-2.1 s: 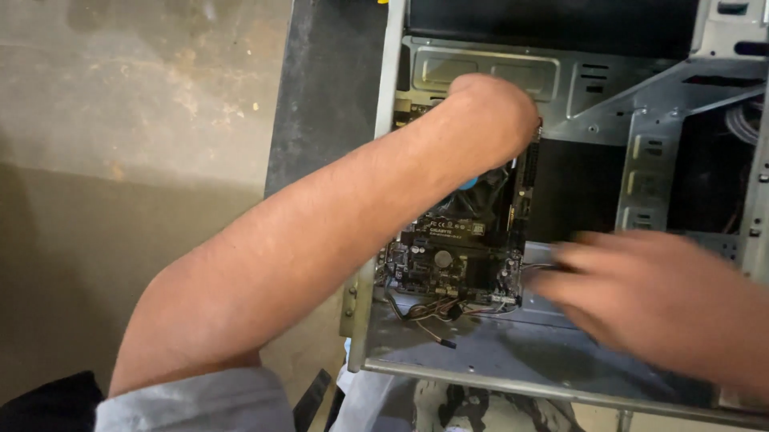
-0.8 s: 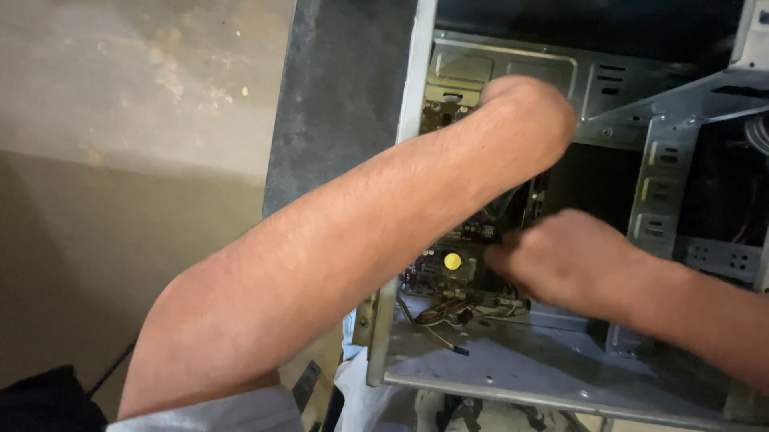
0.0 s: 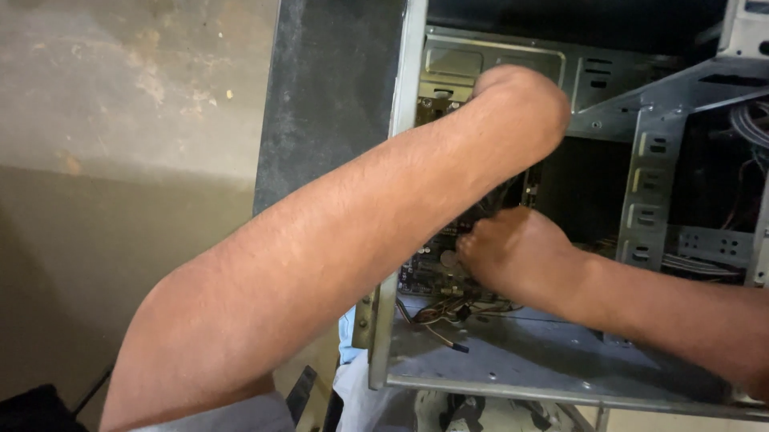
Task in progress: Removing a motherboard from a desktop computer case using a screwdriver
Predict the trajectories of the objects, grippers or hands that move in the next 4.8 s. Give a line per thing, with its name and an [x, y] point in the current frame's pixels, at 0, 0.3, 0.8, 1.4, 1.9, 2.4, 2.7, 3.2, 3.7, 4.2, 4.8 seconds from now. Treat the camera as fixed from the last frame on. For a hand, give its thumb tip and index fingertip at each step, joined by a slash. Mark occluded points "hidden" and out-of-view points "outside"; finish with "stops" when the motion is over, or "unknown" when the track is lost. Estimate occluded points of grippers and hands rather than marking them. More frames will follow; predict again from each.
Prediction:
silver coin cell battery: [449, 258] [449, 258] [450, 265] [444, 266] [448, 266] [507, 137] outside outside outside stops
left hand: [513, 157]/[525, 147] [515, 157]/[527, 144] [522, 142]/[535, 126] [537, 109]/[548, 97] [548, 104]/[551, 101] [538, 128]/[535, 128] [526, 139]/[528, 133] [533, 146]/[530, 141] [533, 136]/[525, 130] [462, 167]/[473, 124] [469, 176]/[462, 128]
right hand: [487, 244]/[497, 266] [492, 250]/[499, 261] [457, 260]/[472, 269] [459, 273]/[472, 277] [447, 277]/[461, 270] [497, 291]/[523, 288] outside/[618, 17] outside outside [566, 112]/[568, 107] [560, 117]/[534, 93]

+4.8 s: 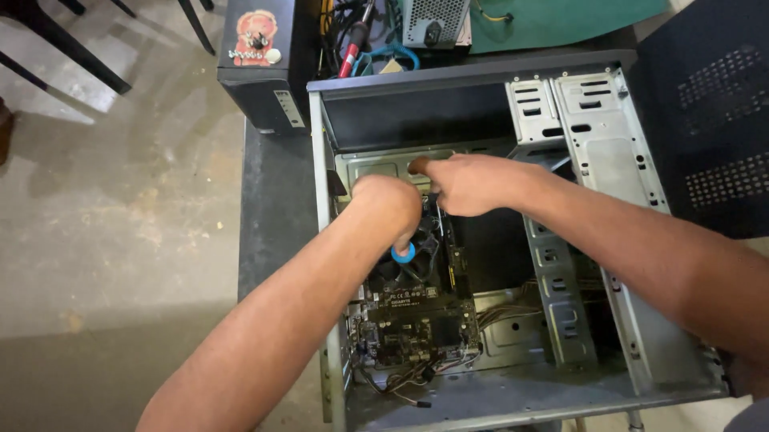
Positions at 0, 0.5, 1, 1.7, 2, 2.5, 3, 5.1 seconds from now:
black and yellow RAM stick: [445, 244] [445, 244] [445, 244] [449, 251] [445, 250] [532, 54] outside [486, 34]
left hand: [406, 251]/[394, 216] [401, 215]/[402, 215] [403, 232]/[399, 218] [402, 254]/[395, 225] [399, 248]/[393, 219] [403, 259]/[393, 216] [400, 251]/[402, 220] [394, 204]/[391, 215]
right hand: [441, 198]/[425, 185] [450, 209]/[413, 172] [439, 212]/[431, 189] [429, 216]/[438, 198] [430, 211]/[439, 197] [564, 1]/outside outside [534, 123]/[512, 118]

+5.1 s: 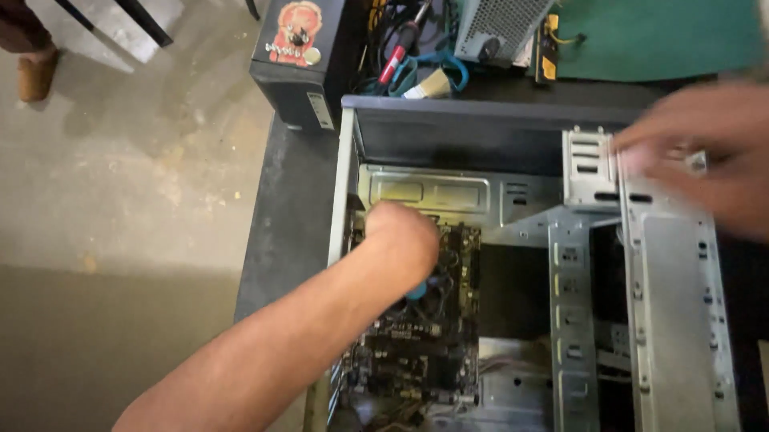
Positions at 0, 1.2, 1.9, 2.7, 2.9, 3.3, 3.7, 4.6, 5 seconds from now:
left hand: [413, 240]/[409, 248] [410, 295]/[412, 245] [403, 298]/[397, 264] [413, 308]/[403, 270] [410, 309]/[399, 266] [412, 290]/[406, 265] [413, 286]/[397, 284] [411, 285]/[391, 281] [418, 289]/[393, 282]
right hand: [595, 207]/[569, 194] [435, 226]/[443, 229] [434, 228]/[444, 230] [438, 233]/[446, 231] [435, 233]/[447, 228] [438, 240]/[464, 246] [439, 236]/[455, 235] [438, 241]/[448, 225] [447, 269]/[452, 266]

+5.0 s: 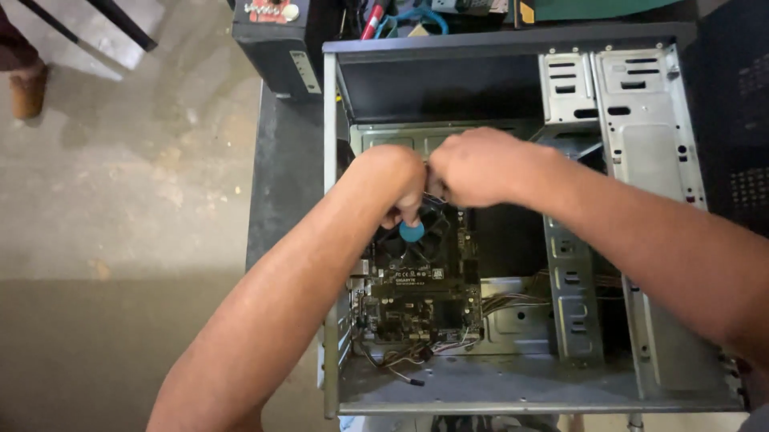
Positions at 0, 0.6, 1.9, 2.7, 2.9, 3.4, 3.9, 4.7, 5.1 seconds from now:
right hand: [442, 197]/[446, 197] [434, 196]/[446, 195] [426, 161]/[428, 167] [429, 198]/[453, 199] [430, 191]/[450, 192] [429, 199]/[452, 201] [434, 204]/[447, 203] [451, 265]/[467, 269] [446, 269]/[457, 266]

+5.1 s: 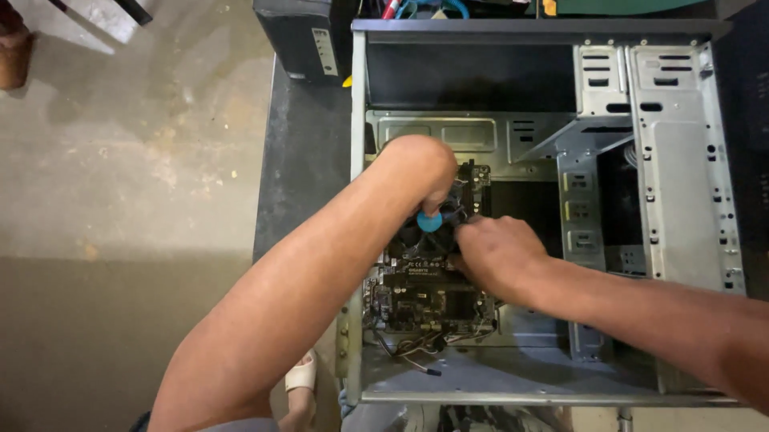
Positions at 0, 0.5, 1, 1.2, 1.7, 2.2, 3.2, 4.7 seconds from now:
left hand: [431, 219]/[420, 202] [429, 210]/[423, 197] [429, 216]/[413, 212] [431, 218]/[417, 212] [422, 217]/[422, 199] [422, 219]/[422, 197] [434, 184]/[432, 187] [446, 317]/[452, 245]
right hand: [464, 261]/[475, 258] [459, 258]/[471, 257] [471, 259]/[479, 256] [461, 261]/[475, 262] [416, 266]/[416, 262] [401, 256]/[406, 262] [410, 262]/[420, 260] [395, 192]/[398, 180]

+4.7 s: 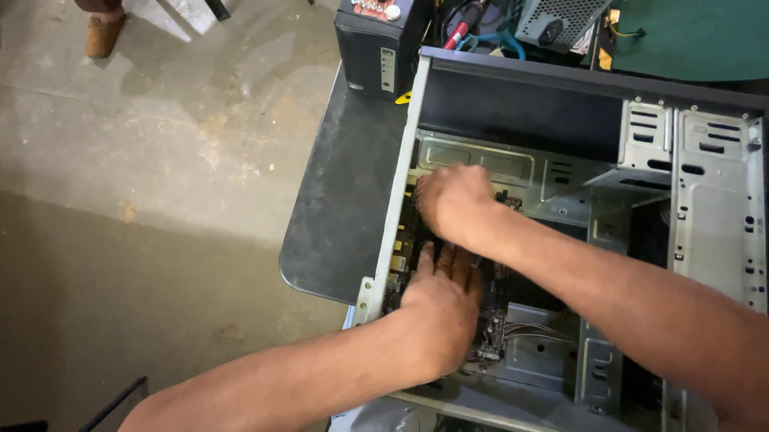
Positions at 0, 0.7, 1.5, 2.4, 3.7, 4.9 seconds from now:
left hand: [461, 337]/[478, 268] [450, 339]/[477, 275] [475, 229]/[484, 208] [444, 215]/[443, 193] [442, 281]/[424, 272] [467, 240]/[516, 173]
right hand: [431, 208]/[435, 198] [420, 204]/[433, 202] [446, 272]/[450, 232] [471, 289]/[448, 223] [476, 287]/[454, 217] [486, 278]/[500, 245]

